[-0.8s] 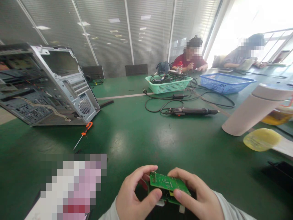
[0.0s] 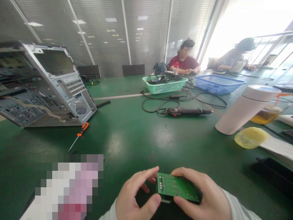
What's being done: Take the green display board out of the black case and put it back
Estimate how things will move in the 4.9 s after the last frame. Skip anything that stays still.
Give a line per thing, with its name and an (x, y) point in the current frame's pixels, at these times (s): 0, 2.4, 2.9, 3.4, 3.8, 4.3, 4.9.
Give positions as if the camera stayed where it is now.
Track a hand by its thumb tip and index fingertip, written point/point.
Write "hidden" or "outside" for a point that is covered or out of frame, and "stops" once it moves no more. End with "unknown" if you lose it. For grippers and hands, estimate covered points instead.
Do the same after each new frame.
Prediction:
green display circuit board: (177, 187) hidden hidden (218, 169) (160, 171) (159, 173) (172, 171)
black case: (277, 175) (277, 175) (244, 170) (218, 166) (161, 169) (163, 176) (175, 174)
left hand: (155, 195)/(159, 169) (154, 217)/(159, 206) (151, 177)/(159, 172) (145, 173)/(148, 167) (141, 164)/(145, 157) (138, 162)/(146, 158) (137, 161)/(150, 167)

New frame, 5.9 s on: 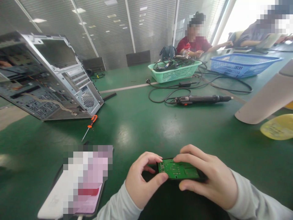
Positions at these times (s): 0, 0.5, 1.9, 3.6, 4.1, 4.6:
green display circuit board: (179, 170) (179, 171) (150, 156) (145, 154) (146, 155) (147, 155)
black case: (181, 172) (183, 177) (186, 186) hidden outside outside
left hand: (164, 173)/(162, 164) (162, 173)/(162, 168) (142, 153)/(152, 155) (142, 153)/(154, 157) (140, 152)/(154, 158) (144, 147)/(151, 153)
right hand: (175, 181)/(173, 164) (179, 178)/(176, 168) (183, 168)/(175, 158) unknown

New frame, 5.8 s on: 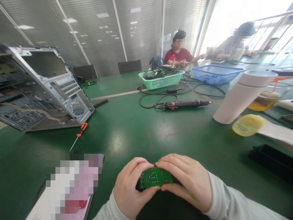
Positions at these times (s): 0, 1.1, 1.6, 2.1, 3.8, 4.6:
green display circuit board: (157, 177) hidden hidden hidden (153, 180) (162, 162)
black case: (274, 164) (274, 164) hidden hidden (159, 180) (164, 164)
left hand: (156, 182)/(154, 171) (142, 164)/(141, 152) (143, 165)/(144, 156) (144, 168)/(147, 159) (136, 167)/(140, 174) (146, 176)/(149, 160)

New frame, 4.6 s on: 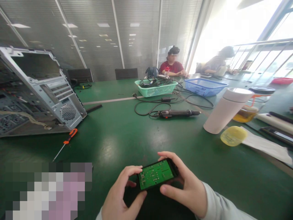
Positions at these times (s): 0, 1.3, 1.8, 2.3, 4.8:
green display circuit board: (156, 174) (151, 191) (125, 167) (124, 168) (127, 168)
black case: (157, 176) (169, 189) (159, 181) (167, 169) (272, 184)
left hand: (139, 190)/(142, 172) (152, 202)/(148, 188) (120, 165)/(128, 171) (123, 167)/(137, 167) (125, 166)/(137, 167)
right hand: (160, 185)/(159, 157) (159, 195)/(156, 176) (161, 171)/(162, 164) (168, 155)/(158, 171) unknown

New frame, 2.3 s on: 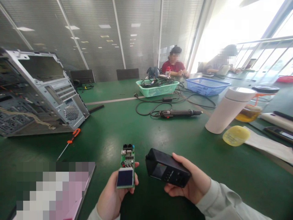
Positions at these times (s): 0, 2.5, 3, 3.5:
green display circuit board: (126, 167) (129, 167) (128, 167) (135, 174)
black case: (168, 168) (274, 184) stops
left hand: (125, 166)/(139, 166) (127, 165)/(139, 166) (127, 165)/(138, 165) (130, 170)/(143, 169)

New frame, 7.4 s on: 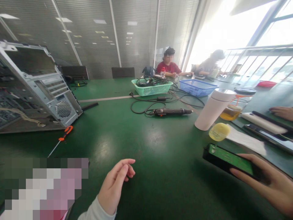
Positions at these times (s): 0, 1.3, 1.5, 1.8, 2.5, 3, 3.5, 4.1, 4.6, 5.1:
green display circuit board: (231, 159) (156, 171) (143, 174) (150, 163) (147, 165) (144, 166) stops
black case: (231, 164) (147, 167) (150, 171) (155, 165) (147, 167) stops
left hand: (128, 163)/(135, 164) (132, 167)/(131, 175) (129, 170)/(131, 185) (126, 166)/(135, 179) (126, 167)/(137, 167) (130, 177)/(129, 161) (131, 174)/(133, 158) (131, 171)/(133, 159) (132, 173)/(135, 162) (131, 173)/(134, 163)
right hand: (231, 166)/(232, 158) (152, 164)/(149, 165) (153, 154)/(151, 175) (159, 153)/(159, 169) (152, 163)/(146, 161) (149, 177)/(148, 156) (149, 175)/(148, 160) (149, 175)/(149, 159) (150, 178)/(149, 160) (151, 177)/(149, 160)

